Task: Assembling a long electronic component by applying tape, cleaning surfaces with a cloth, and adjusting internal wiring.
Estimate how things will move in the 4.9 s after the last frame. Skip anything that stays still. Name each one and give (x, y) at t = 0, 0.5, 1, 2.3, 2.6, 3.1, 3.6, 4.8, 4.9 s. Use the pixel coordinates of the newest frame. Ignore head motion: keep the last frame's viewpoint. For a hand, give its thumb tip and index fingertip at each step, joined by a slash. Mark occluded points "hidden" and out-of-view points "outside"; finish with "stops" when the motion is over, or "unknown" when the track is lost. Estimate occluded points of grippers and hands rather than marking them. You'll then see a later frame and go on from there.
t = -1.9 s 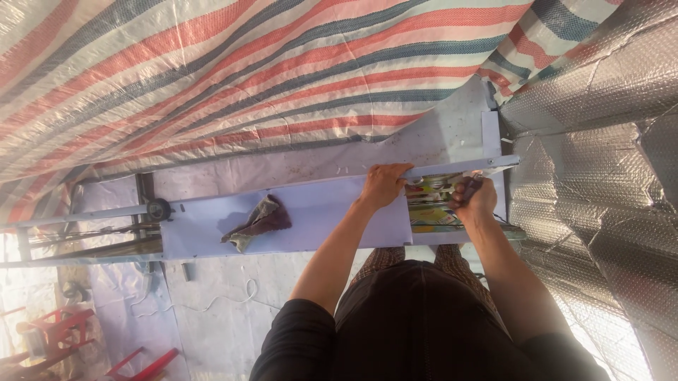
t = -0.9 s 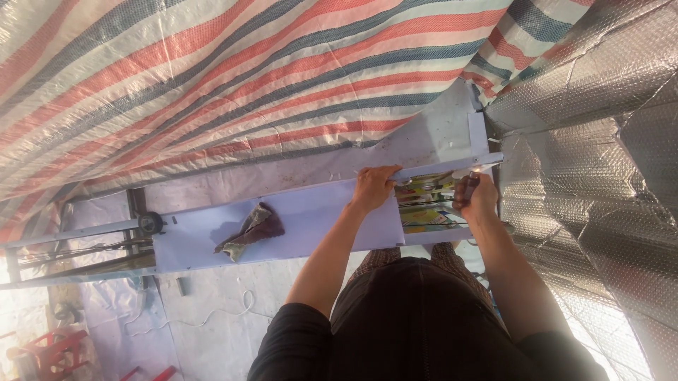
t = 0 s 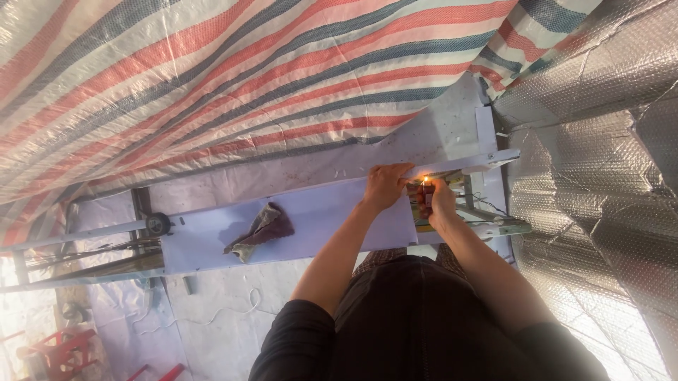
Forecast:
small dark purple lighter: (428, 197) (439, 192) (519, 209) (550, 181) (548, 187) (542, 201) (505, 188) (508, 187) (512, 184)
left hand: (406, 179)/(411, 164) (405, 180)/(411, 163) (431, 172)/(435, 157) (473, 166)/(470, 153) (525, 162)/(503, 146) (481, 178)/(481, 151) (469, 227)/(465, 219) (471, 228)/(468, 228) (471, 228)/(468, 227)
right hand: (430, 180)/(419, 190) (455, 177)/(434, 180) (495, 201)/(499, 195) (527, 183)/(527, 172) (527, 191)/(527, 178) (542, 182)/(531, 188) (503, 168)/(491, 184) (507, 174)/(495, 178) (510, 172)/(499, 176)

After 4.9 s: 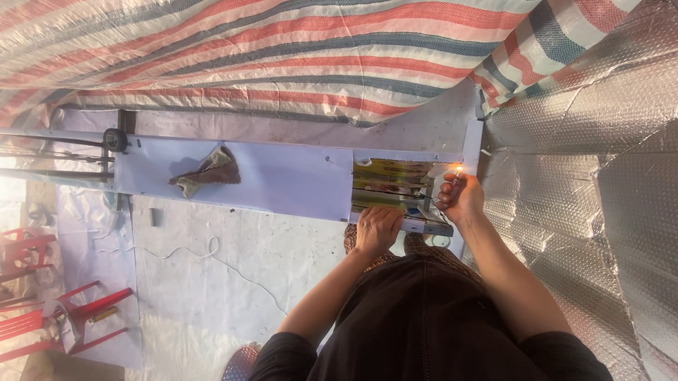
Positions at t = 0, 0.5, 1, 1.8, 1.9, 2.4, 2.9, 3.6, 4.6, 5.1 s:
small dark purple lighter: (457, 187) (469, 182) (441, 161) (406, 168) (410, 171) (467, 209) (450, 177) (464, 180) (415, 178) (386, 183)
left hand: (402, 217)/(401, 216) (403, 217)/(400, 216) (402, 217)/(401, 213) (351, 203)/(355, 195) (358, 175)/(365, 167) (389, 159)/(391, 151) (410, 162)/(411, 153) (425, 166)/(423, 153) (372, 256)/(371, 253) (315, 238)/(315, 233)
right hand: (458, 176)/(447, 177) (455, 171)/(466, 156) (437, 160)/(436, 149) (402, 161)/(403, 148) (401, 163)/(411, 148) (451, 200)/(461, 197) (438, 175)/(446, 150) (448, 169)/(456, 161) (416, 184)/(403, 167) (368, 183)/(374, 180)

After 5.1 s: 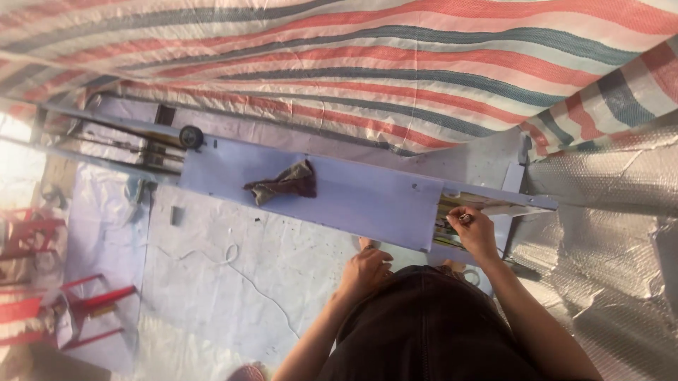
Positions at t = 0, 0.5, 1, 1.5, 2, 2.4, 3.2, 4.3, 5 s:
small dark purple lighter: (465, 219) (442, 230) (383, 242) (395, 268) (443, 305) (471, 319) (512, 320) (467, 220) (470, 215)
brown and grey cloth rag: (286, 183) (289, 182) (286, 188) (255, 179) stops
left hand: (389, 266)/(390, 260) (255, 189)/(249, 181) (259, 194)/(261, 189) (340, 208)/(345, 180) (433, 198)/(439, 177) (439, 195)/(441, 183) (457, 203)/(458, 188) (392, 232)/(393, 218) (391, 234)/(393, 215)
right hand: (447, 217)/(451, 214) (430, 221)/(432, 208) (371, 231)/(368, 221) (381, 259)/(384, 246) (426, 289)/(432, 282) (456, 307)/(462, 298) (494, 309)/(499, 298) (490, 208)/(464, 213) (480, 208)/(468, 207)

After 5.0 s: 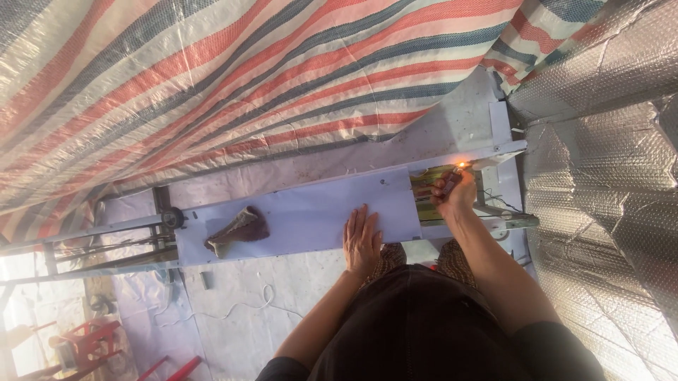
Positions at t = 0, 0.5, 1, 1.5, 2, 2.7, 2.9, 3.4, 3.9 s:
small dark purple lighter: (450, 183) (457, 184) (490, 192) (596, 242) (610, 239) (484, 187) (474, 187) (479, 179) (481, 192)
left hand: (382, 232)/(376, 214) (380, 234)/(377, 217) (412, 195)/(409, 176) (456, 170)/(453, 154) (499, 163)/(477, 143) (445, 231)/(444, 217) (447, 253)/(445, 235) (446, 258)/(448, 237) (420, 264)/(426, 255)
right hand: (457, 172)/(445, 176) (463, 171)/(452, 177) (468, 191)/(476, 185) (567, 236)/(567, 229) (581, 238)/(573, 234) (498, 170)/(475, 179) (485, 168)/(466, 177) (489, 169)/(472, 172) (498, 166)/(469, 182)

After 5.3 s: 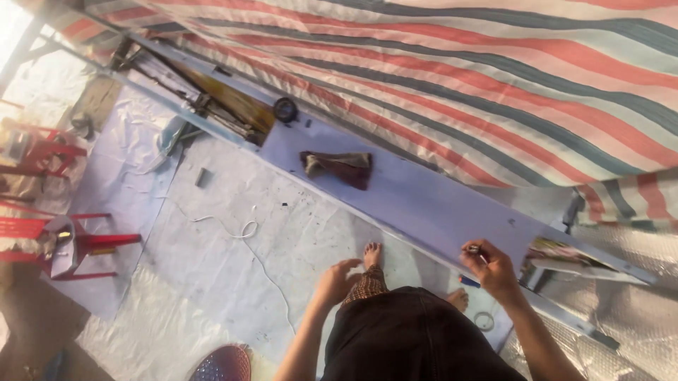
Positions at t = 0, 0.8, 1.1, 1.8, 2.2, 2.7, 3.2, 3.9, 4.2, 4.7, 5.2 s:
small dark purple lighter: (476, 251) (424, 268) (419, 301) outside outside (574, 324) (576, 317) (547, 325) (546, 324) (538, 321) (505, 305)
left hand: (361, 277)/(362, 261) (290, 130)/(281, 108) (348, 138)/(348, 122) (482, 262)/(494, 249) (515, 299)/(528, 284) (534, 304)/(534, 300) (546, 306)/(542, 304) (531, 292)/(531, 288) (522, 308)/(527, 306) (525, 312)/(546, 307) (441, 342)/(446, 327)
right hand: (461, 256)/(462, 249) (410, 262)/(408, 249) (412, 292)/(411, 281) (477, 369)/(480, 358) outside (566, 324)/(572, 319) (567, 316)/(567, 320) (544, 320)/(552, 312) (548, 320)/(552, 313) (543, 314)/(544, 311) (506, 295)/(509, 285)

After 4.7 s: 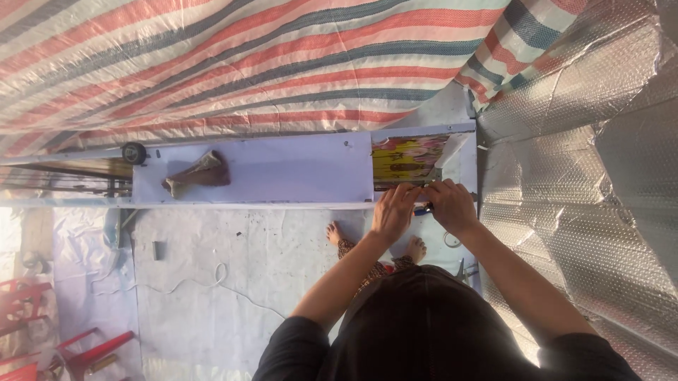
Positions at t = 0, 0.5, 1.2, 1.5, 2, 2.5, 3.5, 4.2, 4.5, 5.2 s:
small dark purple lighter: (428, 207) (398, 209) (390, 218) (372, 217) (312, 210) (300, 215) (275, 216) (255, 218) (265, 230) (276, 224)
brown and grey cloth rag: (200, 175) (200, 175) (200, 175) (200, 175) (200, 175) (200, 175) (200, 175) (200, 175) (200, 175) (244, 197)
left hand: (413, 206)/(419, 192) (369, 270)/(368, 255) (355, 224)/(349, 191) (351, 224)/(346, 195) (281, 207)/(281, 185) (270, 201)/(277, 192) (223, 210)/(223, 192) (239, 211)/(242, 192) (242, 217)/(242, 196) (239, 219)/(238, 217)
right hand: (429, 199)/(429, 196) (394, 201)/(391, 191) (382, 203)/(374, 190) (359, 201)/(356, 192) (312, 204)/(298, 192) (298, 200)/(288, 198) (272, 201)/(264, 196) (254, 203)/(246, 196) (272, 215)/(257, 203) (258, 220)/(268, 195)

